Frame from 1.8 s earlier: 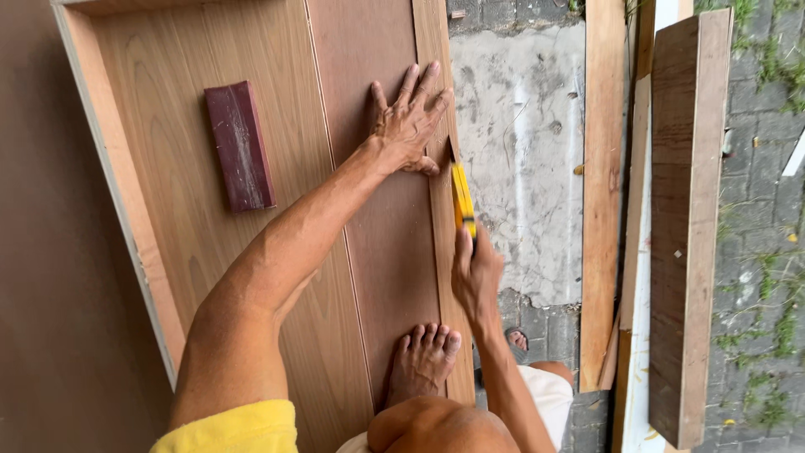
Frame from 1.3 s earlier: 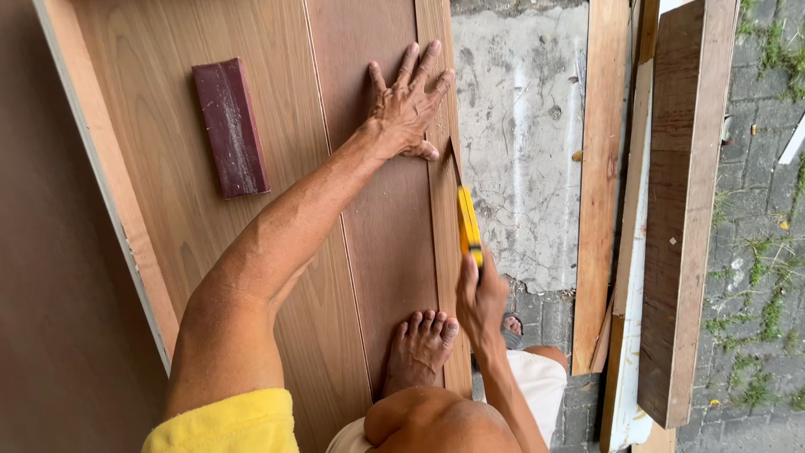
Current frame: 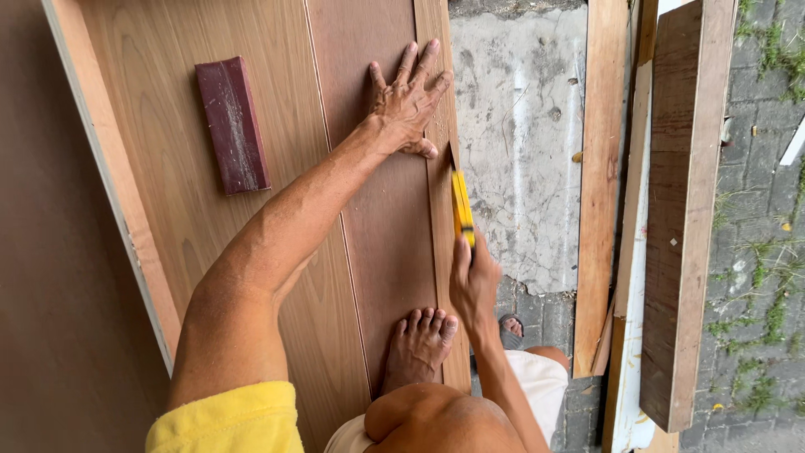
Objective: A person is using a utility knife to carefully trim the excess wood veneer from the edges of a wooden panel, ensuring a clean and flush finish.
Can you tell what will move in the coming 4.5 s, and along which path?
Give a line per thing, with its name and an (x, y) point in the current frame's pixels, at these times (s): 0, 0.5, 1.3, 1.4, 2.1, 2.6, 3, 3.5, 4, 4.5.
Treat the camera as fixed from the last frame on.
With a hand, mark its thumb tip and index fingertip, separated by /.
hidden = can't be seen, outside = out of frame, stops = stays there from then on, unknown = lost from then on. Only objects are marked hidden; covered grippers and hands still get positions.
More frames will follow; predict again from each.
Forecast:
yellow utility knife: (463, 213) (472, 262) (475, 230) (471, 208) (465, 185) (467, 209) (467, 206) (468, 217) (469, 246) (477, 276)
right hand: (467, 240)/(457, 247) (473, 292)/(472, 274) (476, 256)/(470, 248) (473, 233)/(462, 236) (466, 213)/(456, 213) (469, 238)/(460, 242) (470, 236)/(460, 237) (469, 243)/(460, 249) (472, 271)/(462, 270) (477, 297)/(469, 295)

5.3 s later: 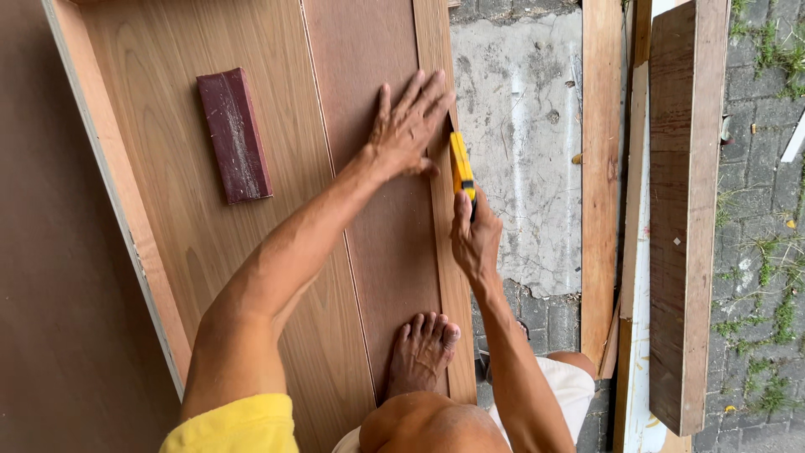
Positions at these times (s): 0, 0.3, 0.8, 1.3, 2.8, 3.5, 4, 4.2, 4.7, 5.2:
yellow utility knife: (462, 170) (467, 167) (465, 186) (470, 220) (478, 270) (465, 199) (465, 227) (466, 219) (466, 169) (465, 188)
left hand: (435, 175)/(451, 88) (441, 166)/(450, 73) (444, 169)/(451, 76) (441, 167)/(451, 74) (448, 170)/(453, 76) (440, 166)/(452, 73) (432, 160)/(454, 95) (460, 218)/(455, 138) (448, 158)/(450, 67) (450, 159)/(448, 68)
right hand: (464, 198)/(455, 201) (468, 203)/(457, 205) (468, 214)/(458, 224) (470, 244)/(463, 243) (480, 293)/(472, 291) (469, 235)/(460, 240) (466, 251)/(463, 241) (467, 245)/(462, 233) (469, 203)/(458, 209) (467, 215)/(458, 226)

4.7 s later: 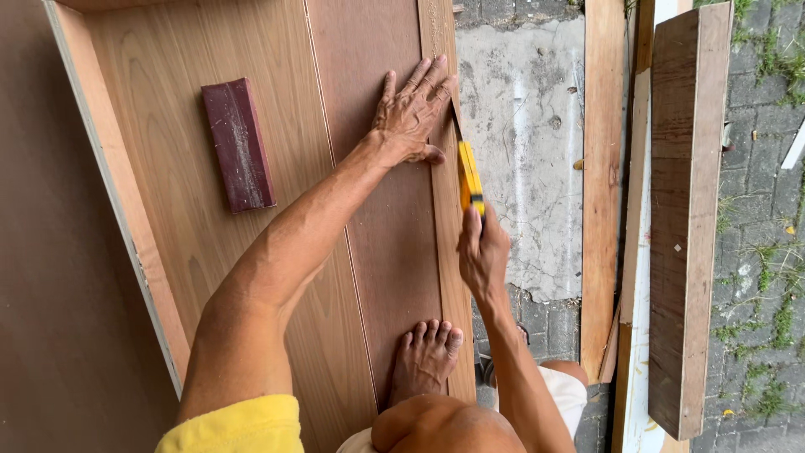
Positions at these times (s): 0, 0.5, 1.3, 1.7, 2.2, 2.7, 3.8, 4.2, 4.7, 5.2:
yellow utility knife: (470, 180) (469, 199) (464, 164) (467, 187) (465, 175) (466, 189) (467, 223) (466, 144) (479, 214) (477, 212)
left hand: (451, 166)/(454, 75) (453, 168)/(452, 77) (443, 161)/(453, 80) (446, 166)/(455, 82) (442, 162)/(455, 81) (443, 167)/(455, 83) (449, 202)/(446, 123) (456, 164)/(444, 68) (445, 163)/(454, 69) (445, 162)/(453, 68)
right hand: (473, 215)/(461, 219) (471, 227)/(462, 236) (466, 195)/(458, 203) (469, 221)/(458, 226) (466, 206)/(456, 214) (467, 221)/(457, 226) (467, 250)/(463, 238) (467, 173)/(457, 174) (477, 240)/(468, 240) (476, 239)/(468, 234)

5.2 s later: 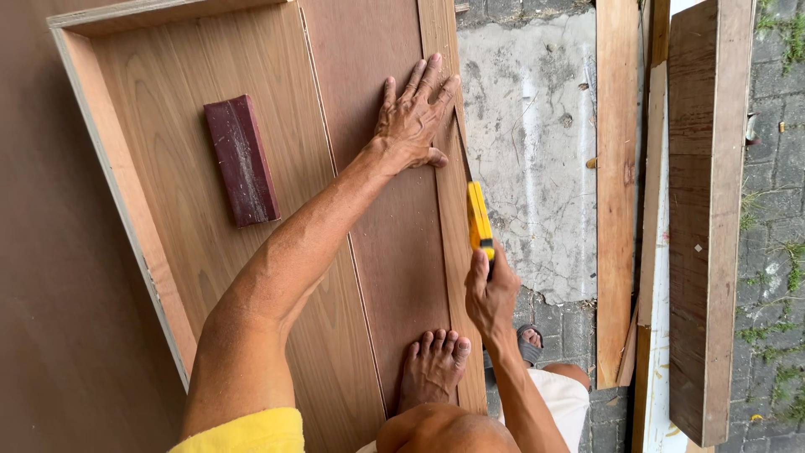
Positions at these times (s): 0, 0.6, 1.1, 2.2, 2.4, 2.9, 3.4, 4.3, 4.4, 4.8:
yellow utility knife: (479, 223) (473, 179) (470, 174) (474, 222) (480, 243) (477, 233) (474, 208) (478, 246) (472, 201) (477, 243)
right hand: (478, 250)/(471, 244) (476, 213)/(466, 220) (473, 208)/(464, 216) (477, 250)/(468, 257) (480, 268)/(471, 271) (477, 260)/(470, 254) (477, 240)/(467, 240) (478, 271)/(469, 275) (473, 232)/(465, 239) (478, 274)/(469, 275)

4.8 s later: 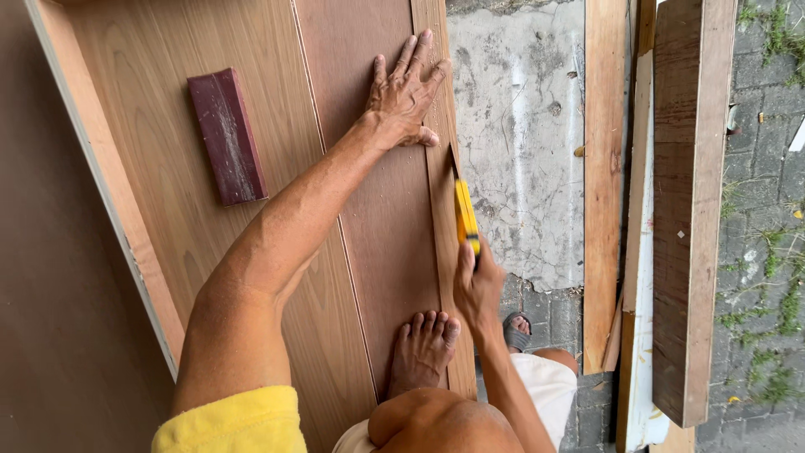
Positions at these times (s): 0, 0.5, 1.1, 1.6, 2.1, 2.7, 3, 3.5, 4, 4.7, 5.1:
yellow utility knife: (467, 220) (468, 226) (465, 226) (459, 148) (469, 201) (467, 204) (464, 205) (471, 231) (473, 247) (462, 194) (456, 158)
left hand: (437, 149)/(448, 56) (435, 147)/(447, 55) (436, 147)/(447, 61) (434, 144)/(440, 55) (443, 141)/(447, 47) (446, 144)/(448, 49) (441, 142)/(445, 50) (448, 144)/(449, 47) (440, 140)/(446, 44) (442, 142)/(447, 54) (433, 166)/(447, 79)
right hand: (467, 250)/(459, 253) (469, 258)/(461, 258) (466, 251)/(462, 244) (459, 180)/(452, 178) (469, 229)/(462, 228) (466, 231)/(459, 232) (465, 232)/(456, 241) (470, 256)/(461, 256) (472, 269)/(465, 269) (462, 224)/(455, 225) (458, 182)/(452, 187)

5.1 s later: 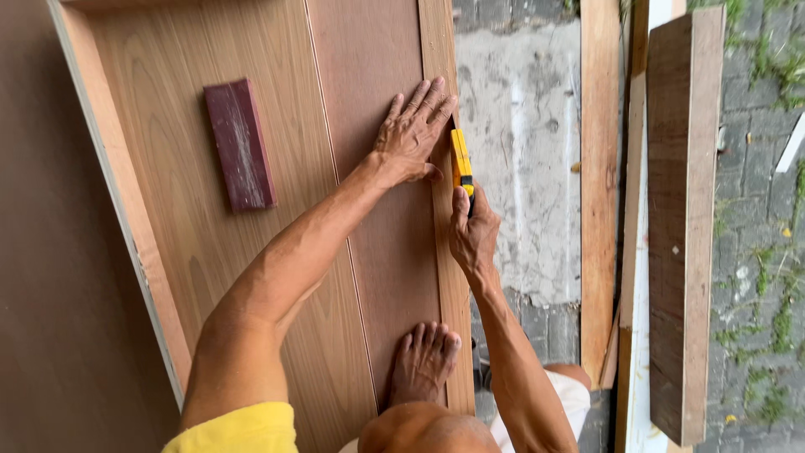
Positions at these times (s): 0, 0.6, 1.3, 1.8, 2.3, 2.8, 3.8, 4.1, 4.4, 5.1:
yellow utility knife: (462, 166) (470, 194) (463, 157) (466, 184) (468, 204) (472, 225) (478, 261) (464, 208) (464, 166) (462, 140)
left hand: (437, 174)/(453, 90) (440, 158)/(452, 60) (435, 151)/(450, 59) (437, 153)/(451, 61) (439, 154)/(451, 61) (448, 156)/(452, 62) (440, 154)/(453, 59) (440, 177)/(454, 99) (436, 167)/(453, 83) (438, 154)/(451, 60)
right hand: (463, 189)/(456, 195) (469, 218)/(460, 222) (465, 188)/(455, 197) (467, 210)/(458, 222) (467, 231)/(458, 241) (472, 253)/(464, 257) (476, 286)/(467, 285) (465, 232)/(462, 223) (465, 190)/(456, 191) (466, 173)/(455, 178)

